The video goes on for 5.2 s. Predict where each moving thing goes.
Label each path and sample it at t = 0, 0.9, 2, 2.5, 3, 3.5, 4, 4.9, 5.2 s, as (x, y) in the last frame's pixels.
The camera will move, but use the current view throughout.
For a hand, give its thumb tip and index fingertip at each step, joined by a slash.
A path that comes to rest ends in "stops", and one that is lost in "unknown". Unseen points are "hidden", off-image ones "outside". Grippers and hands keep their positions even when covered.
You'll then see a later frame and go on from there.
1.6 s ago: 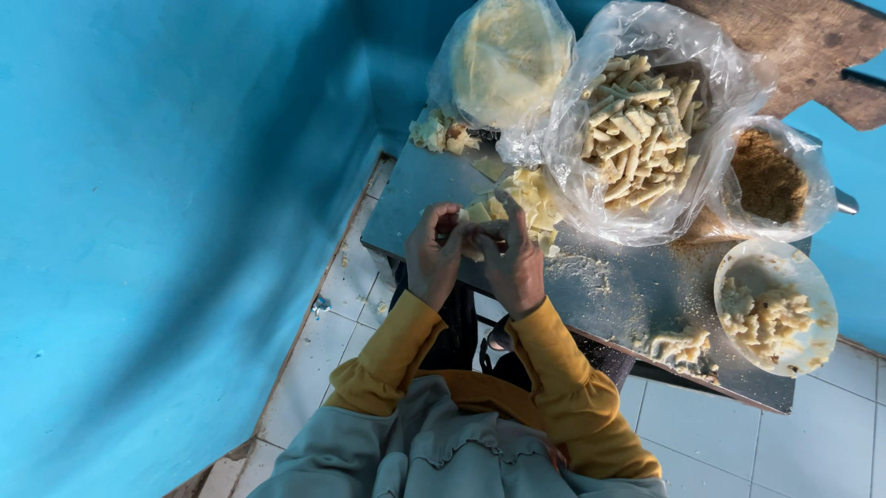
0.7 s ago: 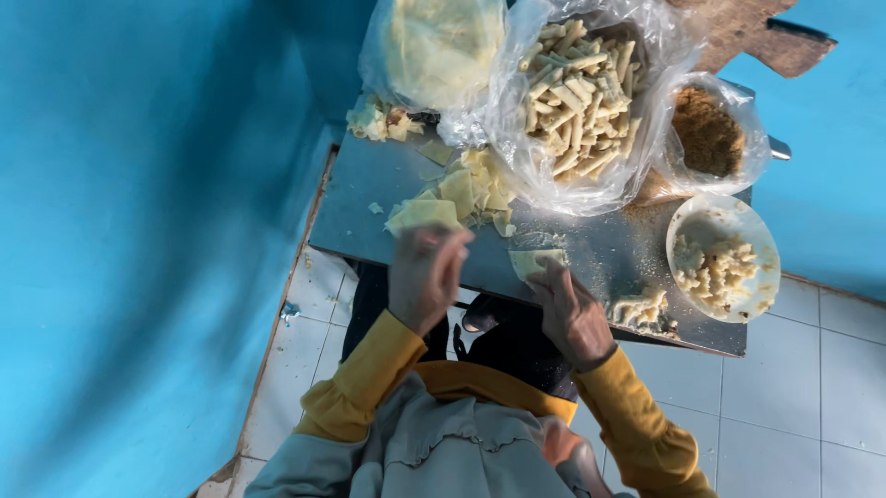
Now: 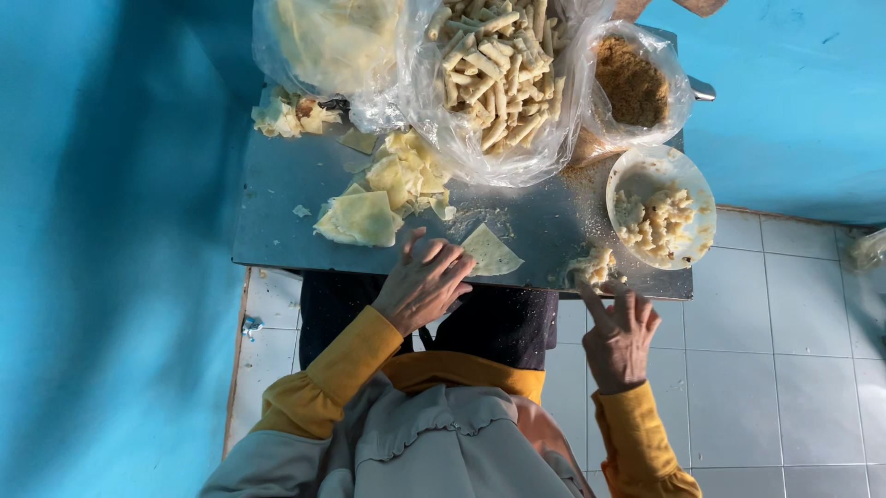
left hand: (469, 291)/(466, 265) (465, 288)/(472, 266) (462, 286)/(474, 265) (465, 286)/(474, 266) (463, 286)/(470, 267) (459, 288)/(467, 269) (456, 275)/(451, 257) (457, 260)/(449, 258) (464, 267)/(463, 258)
right hand: (617, 318)/(578, 281) (523, 246)/(499, 218) (519, 257)/(484, 247) (514, 259)/(494, 224) (521, 274)/(496, 268) (589, 87)/(590, 64) (597, 82)/(632, 29) (522, 257)/(513, 240) (516, 256)/(516, 225)

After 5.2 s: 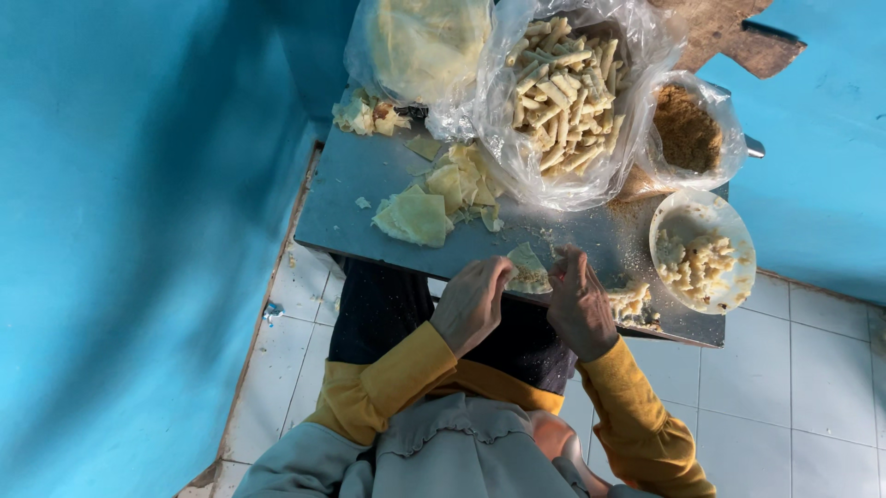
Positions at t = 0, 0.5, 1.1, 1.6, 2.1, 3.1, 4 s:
left hand: (506, 281)/(507, 273) (501, 300)/(516, 279) (506, 279)/(512, 268) (506, 278)/(513, 269) (506, 270)/(507, 263) (536, 265)/(515, 223) (398, 210)/(400, 197)
right hand: (556, 279)/(562, 249) (554, 282)/(559, 243) (530, 276)/(534, 233) (530, 278)/(540, 237) (535, 270)/(543, 236) (548, 272)/(548, 228) (417, 242)/(430, 197)

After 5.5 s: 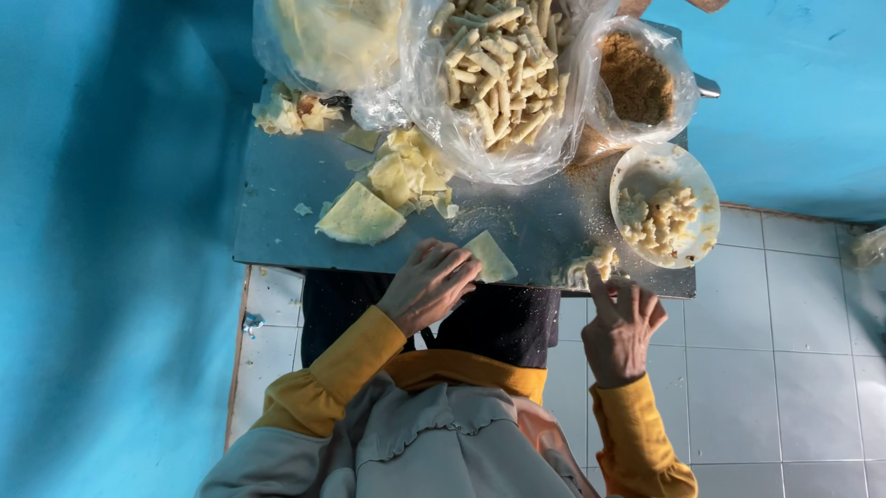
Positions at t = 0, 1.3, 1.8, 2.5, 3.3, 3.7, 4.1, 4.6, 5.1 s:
thin triangular pastry wrapper: (489, 259) (489, 259) (489, 259) (489, 259) (489, 257) (490, 250) (489, 241) (488, 238) (487, 247)
left hand: (472, 287)/(476, 265) (466, 283)/(472, 264) (466, 285)/(471, 265) (461, 264)/(449, 259) (466, 267)/(468, 257) (472, 286)/(480, 266) (472, 258)/(476, 251) (479, 270)/(483, 253) (471, 245)/(474, 238)
right hand: (615, 308)/(585, 272) (611, 166)/(592, 164) (603, 95)/(613, 67) (495, 254)/(501, 213) (519, 265)/(524, 232) (505, 272)/(506, 238) (491, 255)/(491, 213) (492, 252)/(492, 208) (500, 248)/(503, 195)

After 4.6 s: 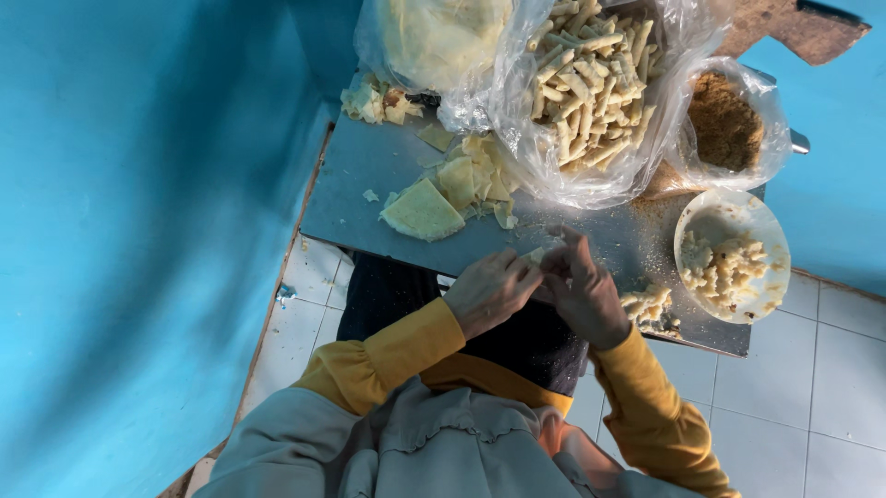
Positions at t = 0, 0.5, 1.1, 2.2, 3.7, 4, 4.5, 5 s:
thin triangular pastry wrapper: hidden hidden hidden hidden (520, 264) (527, 283) (592, 233) (523, 266)
left hand: (524, 287)/(531, 271) (519, 261)/(524, 255) (528, 279)/(529, 263) (403, 221)/(403, 192) (507, 257)/(512, 250) (522, 269)/(520, 264) (425, 202)/(416, 190) (514, 295)/(518, 279)
right hand: (542, 271)/(551, 228) (549, 269)/(564, 217) (549, 272)/(565, 231) (582, 149)/(574, 84) (540, 272)/(571, 227) (545, 280)/(561, 243) (593, 253)/(639, 231) (664, 330)/(653, 299)

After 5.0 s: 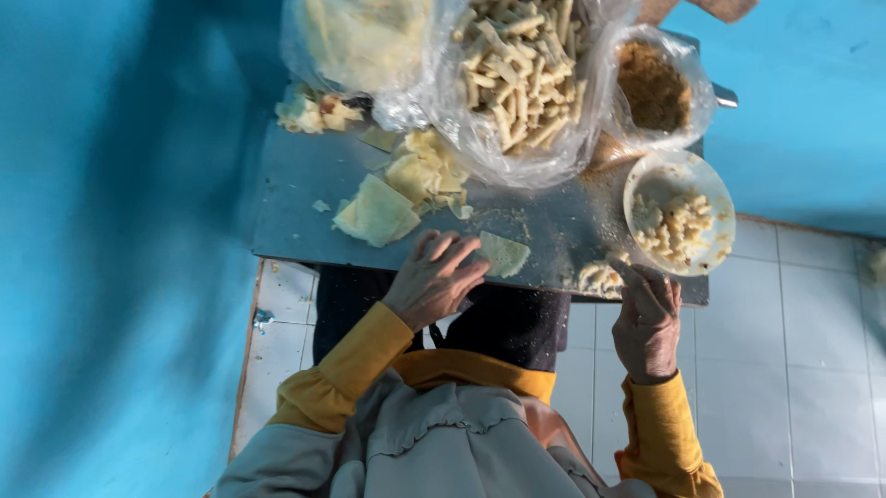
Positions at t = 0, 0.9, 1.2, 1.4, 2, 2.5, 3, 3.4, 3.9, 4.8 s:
thin triangular pastry wrapper: (501, 255) (501, 255) (501, 255) (501, 255) (501, 255) (501, 255) (501, 255) (501, 255) (501, 255) (483, 250)
left hand: (483, 283)/(485, 266) (461, 283)/(471, 263) (463, 284)/(471, 264) (465, 283)/(472, 264) (465, 283)/(471, 265) (464, 281)/(468, 265) (455, 280)/(464, 264) (454, 280)/(465, 265) (451, 265)/(447, 254) (463, 253)/(457, 254)
right hand: (630, 293)/(615, 265) (507, 261)/(479, 232) (517, 245)/(496, 223) (518, 257)/(486, 244) (520, 253)/(500, 249) (484, 219)/(471, 212) (532, 142)/(522, 151) (628, 103)/(635, 86) (663, 70)/(677, 57) (509, 254)/(514, 245)

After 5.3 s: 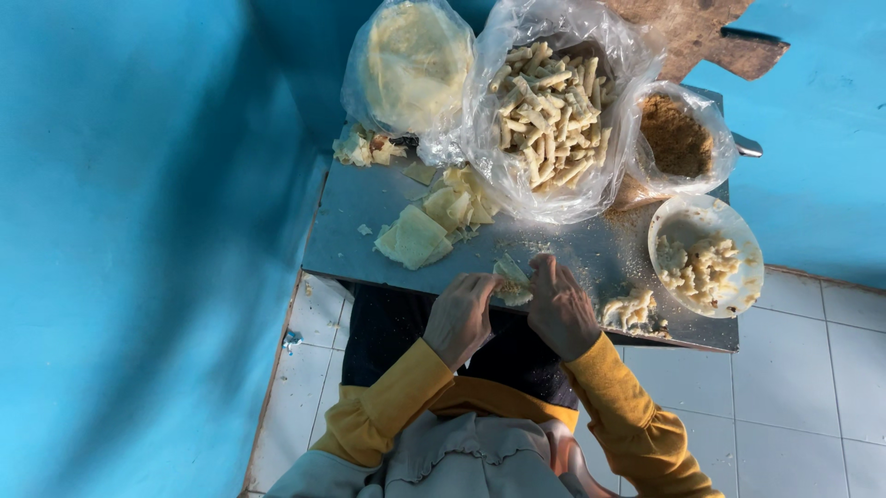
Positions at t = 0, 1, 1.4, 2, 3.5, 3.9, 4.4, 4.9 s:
thin triangular pastry wrapper: (511, 281) (510, 280) (510, 278) (511, 271) hidden (508, 251) hidden hidden
thin triangular pastry wrapper: hidden hidden hidden hidden hidden hidden (425, 233) (464, 246)
left hand: (486, 294)/(500, 280) (484, 314)/(503, 287) (491, 303)/(499, 289) (497, 302)/(502, 282) (500, 295)/(493, 267) (451, 250)/(449, 217) (416, 232)/(412, 229) (451, 252)/(441, 244)
right hand: (538, 284)/(537, 264) (533, 280)/(523, 253) (522, 291)/(514, 264) (517, 285)/(521, 250) (527, 283)/(520, 251) (519, 247)/(527, 212) (493, 199)/(490, 168) (478, 252)/(498, 202)

